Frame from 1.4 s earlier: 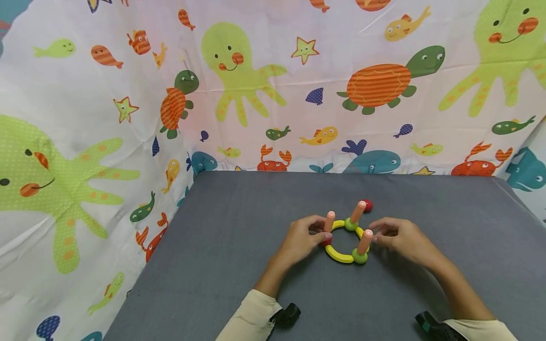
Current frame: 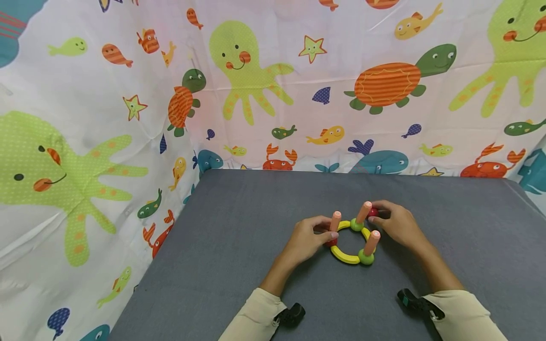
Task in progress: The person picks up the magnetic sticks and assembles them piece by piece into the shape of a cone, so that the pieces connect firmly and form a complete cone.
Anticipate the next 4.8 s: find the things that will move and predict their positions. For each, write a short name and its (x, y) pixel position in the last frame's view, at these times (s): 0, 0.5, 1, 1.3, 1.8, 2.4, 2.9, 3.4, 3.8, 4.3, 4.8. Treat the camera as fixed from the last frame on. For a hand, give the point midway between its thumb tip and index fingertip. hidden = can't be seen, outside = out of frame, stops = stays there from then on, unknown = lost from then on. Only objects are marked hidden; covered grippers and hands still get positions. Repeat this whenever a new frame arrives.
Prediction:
red magnetic ball: (373, 212) (375, 217) (380, 211) (382, 205) (372, 199) (365, 203) (354, 212) stops
right hand: (369, 210) (373, 215) (380, 209) (382, 203) (373, 198) (366, 202) (355, 212) (363, 213) (369, 230) (363, 240) (359, 230)

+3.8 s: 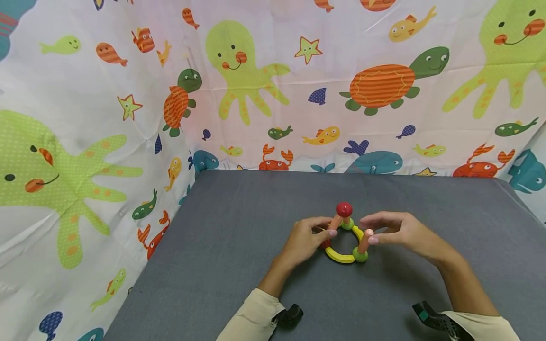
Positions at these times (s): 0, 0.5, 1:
right hand: (365, 229) (359, 239) (354, 230)

